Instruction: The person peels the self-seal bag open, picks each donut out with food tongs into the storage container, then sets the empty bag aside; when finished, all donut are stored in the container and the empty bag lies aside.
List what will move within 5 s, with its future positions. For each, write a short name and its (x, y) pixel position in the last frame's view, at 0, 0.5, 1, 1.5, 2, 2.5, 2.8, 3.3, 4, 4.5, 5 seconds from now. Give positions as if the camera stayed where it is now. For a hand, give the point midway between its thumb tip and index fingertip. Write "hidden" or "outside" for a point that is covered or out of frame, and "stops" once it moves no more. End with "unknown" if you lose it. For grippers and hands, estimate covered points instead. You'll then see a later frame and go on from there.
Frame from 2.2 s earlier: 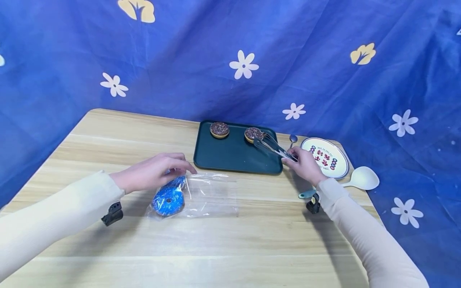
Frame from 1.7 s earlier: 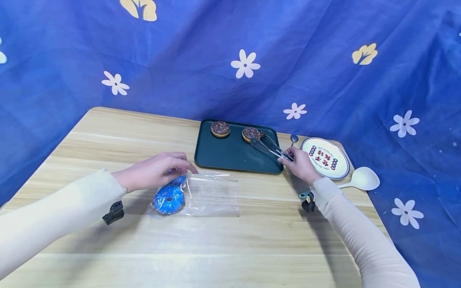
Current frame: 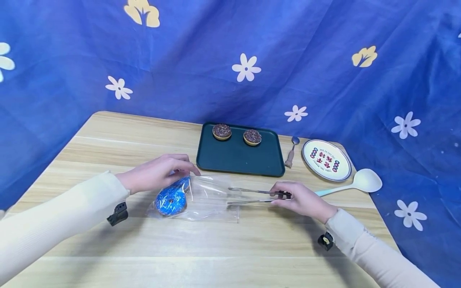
metal food tongs: (252, 196) (252, 197) (256, 197) (240, 198) (218, 196) (212, 196) (211, 197) (209, 197) (210, 195) (205, 195) (204, 195)
right hand: (259, 201) (259, 201) (262, 203) (244, 201) (223, 198) (217, 196) (218, 198) (216, 198) (217, 198) (213, 196) (212, 195)

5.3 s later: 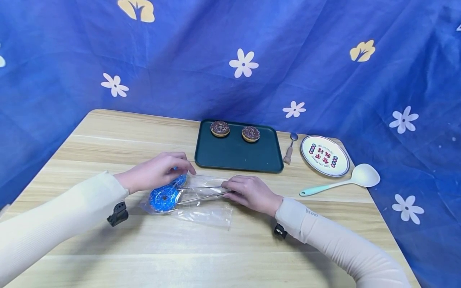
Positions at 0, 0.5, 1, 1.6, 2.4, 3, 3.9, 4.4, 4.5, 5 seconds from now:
metal food tongs: (202, 194) (204, 194) (222, 193) (248, 190) (288, 183) (268, 161) (249, 159) (260, 160) (267, 164) (271, 185)
clear self-seal bag: (190, 200) (191, 198) (199, 191) stops
blue sprinkle donut: (164, 199) (165, 200) (183, 197) (209, 188) (249, 172) (236, 149) (219, 148) stops
right hand: (210, 193) (212, 194) (228, 193) (251, 193) (289, 189) (267, 168) (249, 164) (258, 165) (264, 169) (270, 189)

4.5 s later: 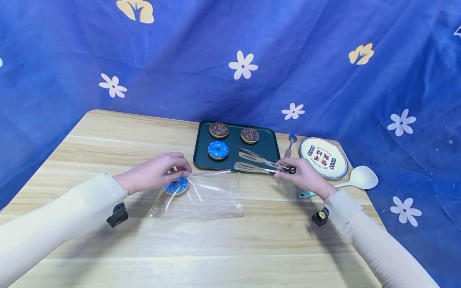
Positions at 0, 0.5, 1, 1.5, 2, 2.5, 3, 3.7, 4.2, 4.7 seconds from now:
metal food tongs: (266, 166) (271, 187) (249, 192) (223, 190) (215, 189) (213, 188) (221, 189) (260, 189) (284, 172) (281, 168)
light blue sprinkle donut: (176, 185) (176, 185) (176, 185) (176, 185) (176, 185) (178, 185) (184, 186) (224, 181) (253, 158) (253, 153)
right hand: (263, 171) (269, 190) (246, 195) (222, 193) (213, 192) (213, 192) (221, 194) (262, 195) (283, 182) (278, 175)

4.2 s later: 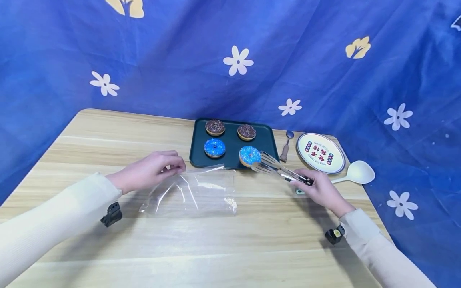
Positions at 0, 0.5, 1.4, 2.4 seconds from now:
metal food tongs: (281, 170) (278, 166) (282, 165) (283, 196)
left hand: (170, 173) (169, 175) (175, 176) (187, 206)
right hand: (280, 179) (275, 172) (280, 174) (282, 208)

